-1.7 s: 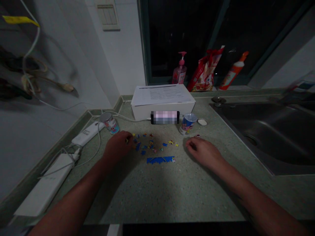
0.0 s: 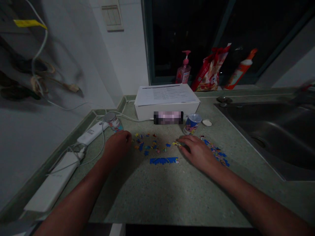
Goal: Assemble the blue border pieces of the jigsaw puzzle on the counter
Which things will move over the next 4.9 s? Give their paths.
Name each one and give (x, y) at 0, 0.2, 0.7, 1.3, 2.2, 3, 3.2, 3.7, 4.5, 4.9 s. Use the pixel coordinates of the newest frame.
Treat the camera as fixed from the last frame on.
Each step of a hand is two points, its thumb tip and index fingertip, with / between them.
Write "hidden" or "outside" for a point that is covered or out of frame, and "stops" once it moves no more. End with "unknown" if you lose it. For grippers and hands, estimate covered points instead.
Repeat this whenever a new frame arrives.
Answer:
left hand: (128, 137)/(130, 139) (129, 138)/(131, 140) (139, 143)/(142, 141) (134, 141)/(139, 140) (142, 145)/(143, 143) (141, 147)/(143, 145) (141, 147)/(143, 143) (141, 147)/(142, 145) (141, 147)/(142, 147) (143, 143)/(144, 141)

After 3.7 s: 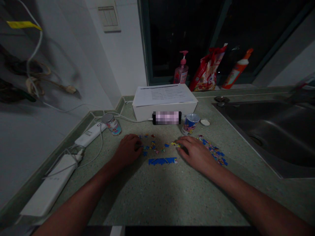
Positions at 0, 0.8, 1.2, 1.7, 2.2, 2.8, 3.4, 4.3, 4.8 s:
blue jigsaw piece with pale pattern: hidden hidden (144, 144) (156, 152) (160, 156) (162, 156) (178, 154) (179, 159) (178, 160)
left hand: (140, 147)/(141, 146) (139, 148)/(140, 148) (142, 143)/(143, 142) (155, 151)/(152, 153) (161, 157)/(156, 158) (160, 156)/(156, 156) (155, 165)/(159, 154) (155, 164)/(159, 156) (155, 164)/(158, 157)
right hand: (179, 147)/(174, 143) (179, 147)/(174, 143) (179, 147)/(174, 144) (164, 157)/(161, 148) (162, 160)/(161, 154) (167, 157)/(165, 153) (179, 156)/(177, 153) (182, 161)/(180, 158) (181, 161)/(178, 160)

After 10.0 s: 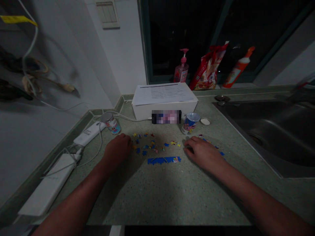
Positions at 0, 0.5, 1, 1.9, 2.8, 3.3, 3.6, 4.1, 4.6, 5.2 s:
plain blue jigsaw piece: (138, 151) (138, 151) (138, 151) (138, 151) (138, 150) (138, 150) (146, 152) (162, 169) (162, 169) (181, 155)
left hand: (129, 141)/(128, 144) (130, 141)/(128, 145) (130, 142)/(128, 145) (131, 142)/(132, 143) (136, 153)/(138, 150) (138, 153)/(138, 154) (144, 152)/(144, 152) (160, 167)/(157, 166) (161, 167)/(157, 166) (148, 152)/(148, 152)
right hand: (187, 148)/(186, 149) (187, 148)/(186, 149) (187, 148)/(186, 149) (187, 148)/(186, 150) (187, 148)/(186, 149) (187, 148)/(186, 149) (180, 148)/(177, 147) (164, 171)/(160, 164) (165, 169)/(161, 165) (185, 156)/(180, 154)

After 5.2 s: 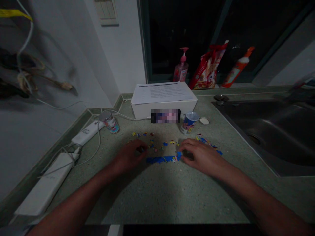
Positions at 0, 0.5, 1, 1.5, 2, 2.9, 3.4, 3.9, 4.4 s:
left hand: (147, 151)/(147, 151) (148, 157)/(150, 158) (148, 161)/(150, 161) (148, 161)/(150, 160) (144, 153)/(146, 154) (146, 162)/(145, 162) (145, 160)/(146, 160) (145, 159)/(148, 158) (145, 157)/(145, 157)

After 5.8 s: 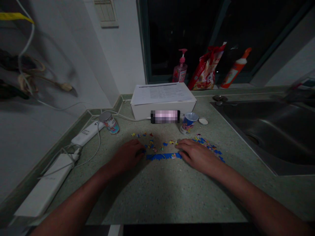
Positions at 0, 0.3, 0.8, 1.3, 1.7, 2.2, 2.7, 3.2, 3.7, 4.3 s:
right hand: (182, 151)/(175, 150) (185, 138)/(181, 136) (186, 122)/(190, 114) (188, 122)/(190, 116) (188, 124)/(189, 117) (188, 123)/(190, 117) (189, 122)/(190, 117) (190, 123)/(190, 117) (197, 131)/(192, 131) (179, 148)/(176, 151)

